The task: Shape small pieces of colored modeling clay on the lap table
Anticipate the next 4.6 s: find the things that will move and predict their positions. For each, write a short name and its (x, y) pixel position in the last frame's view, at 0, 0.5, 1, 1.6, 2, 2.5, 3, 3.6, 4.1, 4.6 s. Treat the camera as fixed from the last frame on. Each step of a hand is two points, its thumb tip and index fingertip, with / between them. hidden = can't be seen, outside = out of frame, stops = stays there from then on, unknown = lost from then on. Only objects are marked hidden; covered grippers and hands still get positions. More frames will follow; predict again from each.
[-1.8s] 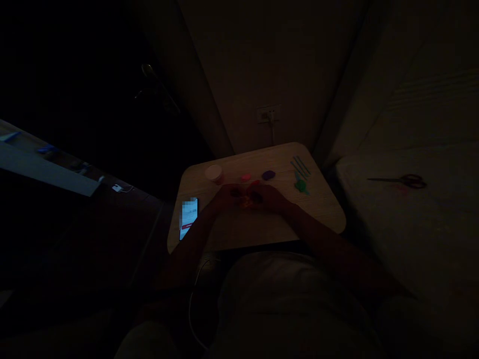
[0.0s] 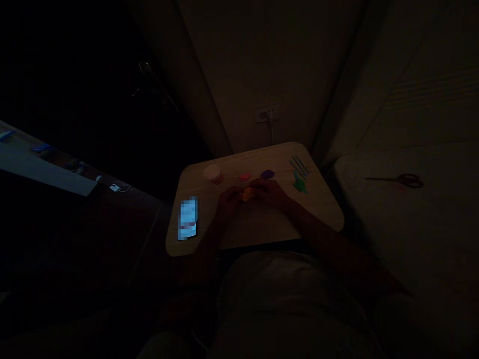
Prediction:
left hand: (243, 193)/(244, 193) (246, 195)/(241, 195) (248, 197)/(240, 197) (247, 197)/(244, 193) (249, 197)/(245, 197) (250, 196)/(245, 192) (248, 197)/(245, 197) (254, 199)/(251, 199) (253, 201)/(247, 207) (247, 194)/(245, 201)

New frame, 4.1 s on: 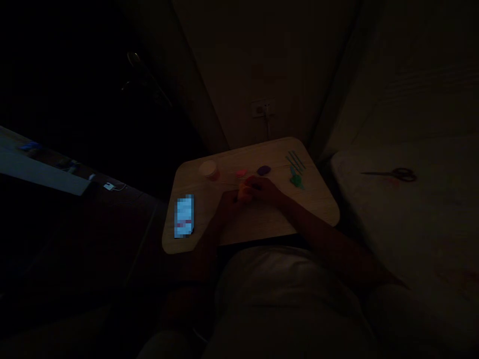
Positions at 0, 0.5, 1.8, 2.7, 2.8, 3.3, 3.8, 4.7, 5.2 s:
orange clay piece: (243, 190) (242, 186) hidden (231, 183) stops
green clay piece: (296, 179) (296, 179) (295, 177) (245, 193) (244, 192) (239, 192) (241, 200) (244, 197) (240, 192)
left hand: (249, 197)/(244, 203) (243, 191)/(241, 198) (249, 197)/(254, 179) (248, 198)/(248, 191) (245, 197)/(246, 193) (239, 191)/(237, 199) (243, 194)/(241, 203) (242, 192)/(238, 202) (244, 193)/(243, 200)
right hand: (243, 189)/(247, 192) (245, 193)/(247, 194) (291, 181)/(297, 173) (249, 197)/(244, 189) (245, 196)/(243, 186) (238, 196)/(241, 199) (242, 199)/(243, 203) (240, 204)/(249, 207) (241, 194)/(245, 201)

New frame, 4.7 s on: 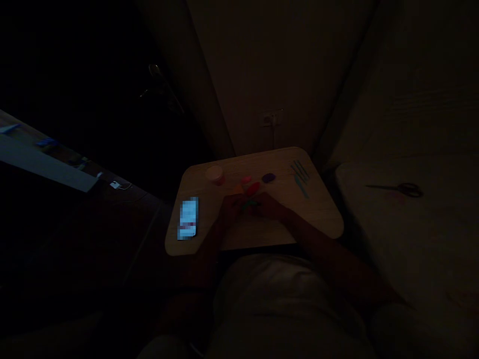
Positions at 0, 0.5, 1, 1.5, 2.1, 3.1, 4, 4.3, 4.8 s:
left hand: (247, 197)/(242, 208) (249, 199)/(247, 206) (246, 197)/(243, 209) (242, 192)/(240, 204) (243, 196)/(242, 206) (252, 205)/(251, 204) (250, 200)/(249, 199) stops
right hand: (245, 210)/(253, 213) (246, 200)/(249, 207) (248, 196)/(252, 206) (245, 206)/(248, 204) (247, 207)/(253, 210) (248, 200)/(249, 205) (251, 192)/(250, 191) (249, 196)/(249, 194) (249, 196)/(250, 194)

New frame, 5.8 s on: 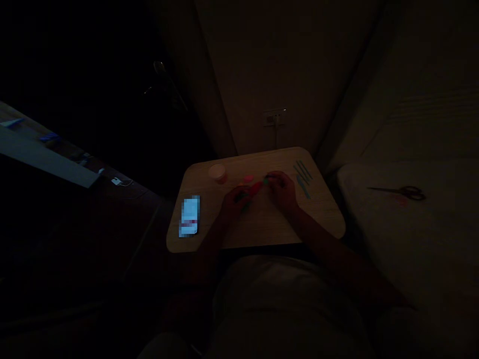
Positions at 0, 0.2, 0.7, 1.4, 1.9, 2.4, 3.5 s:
green clay piece: (245, 206) (246, 205) (256, 208) stops
small green clay scrap: (265, 182) (261, 183) (258, 184) (233, 174) (214, 166) hidden hidden
left hand: (250, 196)/(250, 193) (249, 196)/(251, 195) (254, 201)/(250, 199) (252, 198)/(249, 200) (215, 166)/(215, 167) (217, 165)/(214, 167) unknown
right hand: (270, 177)/(269, 177) (264, 180)/(261, 181) (262, 184)/(260, 182) (252, 198)/(251, 195) (253, 193)/(251, 194) (253, 195)/(250, 195) (259, 189)/(254, 192)

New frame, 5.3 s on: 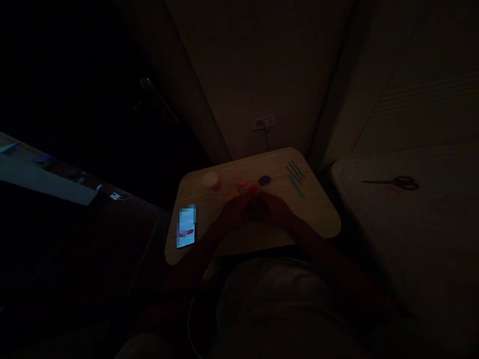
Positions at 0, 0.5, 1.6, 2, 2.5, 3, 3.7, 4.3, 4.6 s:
green clay piece: (254, 211) (253, 216) (254, 216) (255, 219) (254, 217) (254, 217) (254, 221) (255, 214) (252, 200)
right hand: (253, 214)/(251, 198) (255, 210)/(253, 208) (254, 213)/(255, 211) (254, 216)/(253, 215) (255, 215)/(250, 213) (256, 214)/(251, 215) (259, 224)/(258, 227) (257, 220)/(254, 216) (252, 203)/(250, 202)

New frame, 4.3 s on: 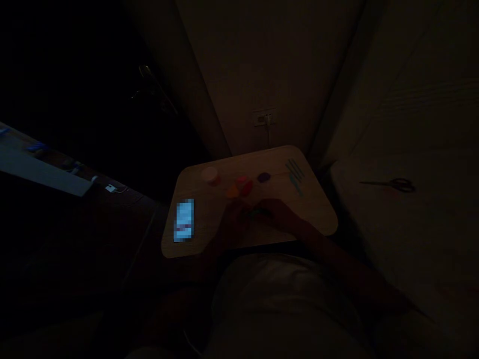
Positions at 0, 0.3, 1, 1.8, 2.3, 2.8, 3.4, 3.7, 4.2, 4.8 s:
green clay piece: (254, 210) (252, 196) (253, 201) (250, 197) stops
left hand: (250, 216)/(251, 211) (252, 199)/(251, 195) (252, 194)/(254, 202) (244, 192)/(245, 199) (247, 192)/(248, 194) (249, 193)/(249, 194) (248, 194)/(246, 194) (249, 196)/(250, 195) (250, 194)/(252, 192) (255, 200)/(252, 191)
right hand: (255, 216)/(253, 212) (251, 199)/(249, 199) (251, 195)/(254, 203) (254, 192)/(260, 200) (249, 198)/(252, 200) (250, 198)/(251, 199) (252, 198)/(254, 195) (251, 200)/(255, 198) (249, 199)/(254, 197) (251, 195)/(255, 190)

